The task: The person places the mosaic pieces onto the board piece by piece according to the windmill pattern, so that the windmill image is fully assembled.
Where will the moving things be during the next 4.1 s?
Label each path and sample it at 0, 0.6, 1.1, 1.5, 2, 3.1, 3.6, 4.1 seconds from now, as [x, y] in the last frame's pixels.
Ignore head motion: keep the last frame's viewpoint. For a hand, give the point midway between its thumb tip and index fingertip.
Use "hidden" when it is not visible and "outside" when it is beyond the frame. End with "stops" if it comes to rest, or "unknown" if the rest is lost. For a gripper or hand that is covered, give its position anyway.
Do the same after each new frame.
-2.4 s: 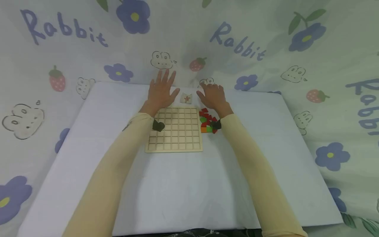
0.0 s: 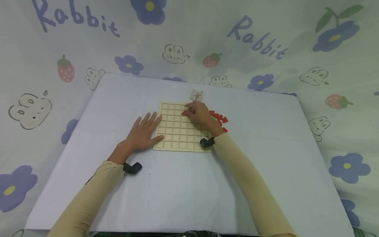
red quarter-circle piece: [212, 113] [212, 113] [214, 112] [206, 111] [187, 116] [185, 119] stops
right hand: [182, 109] [208, 111] [211, 113] [202, 110] [183, 116] [181, 118] [209, 114] [214, 116]

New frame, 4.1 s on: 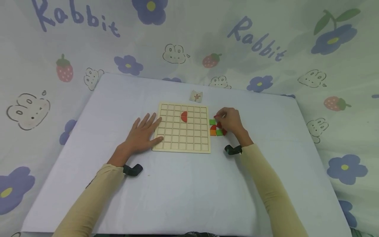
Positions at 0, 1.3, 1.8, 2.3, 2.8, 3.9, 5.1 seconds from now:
red quarter-circle piece: [216, 117] [190, 120] stops
red quarter-circle piece: [226, 121] [226, 121] [226, 121] [227, 121] [227, 121] [226, 120] [197, 120]
right hand: [214, 116] [186, 120] [194, 119] [211, 119] [223, 121] [222, 120] [195, 120]

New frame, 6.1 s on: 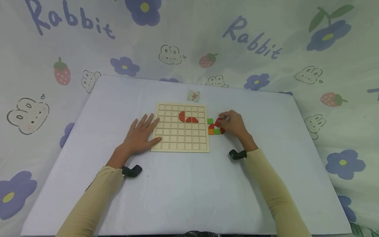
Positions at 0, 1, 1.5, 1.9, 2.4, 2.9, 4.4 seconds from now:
red quarter-circle piece: [219, 120] [216, 119] [195, 122] [189, 124] stops
right hand: [216, 119] [211, 117] [192, 122] [185, 125] [188, 125] [206, 124] [219, 132]

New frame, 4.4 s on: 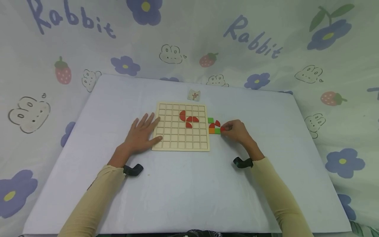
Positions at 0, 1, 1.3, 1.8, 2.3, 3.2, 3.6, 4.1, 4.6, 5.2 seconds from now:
red quarter-circle piece: [223, 130] [190, 131] stops
right hand: [219, 131] [189, 130] [186, 131] [183, 133] [184, 131] [194, 126] [212, 123] [216, 132] [215, 135] [215, 124]

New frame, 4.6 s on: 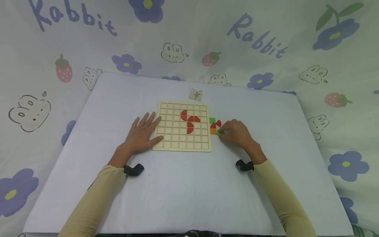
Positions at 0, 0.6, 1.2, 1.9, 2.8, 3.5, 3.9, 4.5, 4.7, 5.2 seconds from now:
red quarter-circle piece: [219, 123] [220, 123] [211, 121] [183, 123] stops
right hand: [216, 135] [216, 125] [208, 123] [180, 122] [183, 122] [211, 124] [212, 124] [213, 124] [216, 125] [208, 125]

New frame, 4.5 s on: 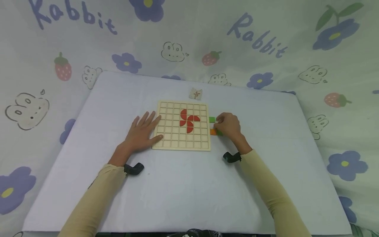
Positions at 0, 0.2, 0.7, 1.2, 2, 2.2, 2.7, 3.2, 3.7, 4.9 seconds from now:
red quarter-circle piece: [216, 125] [220, 124] [214, 119] [180, 121] [176, 122] stops
green square piece: [219, 133] [219, 133] [219, 133] [219, 133] [219, 133] [219, 133] [219, 134] [219, 135] [219, 136] [181, 129]
right hand: [213, 123] [216, 125] [208, 124] [176, 120] [170, 123] [174, 122] [196, 121] [213, 132] [218, 138] [177, 131]

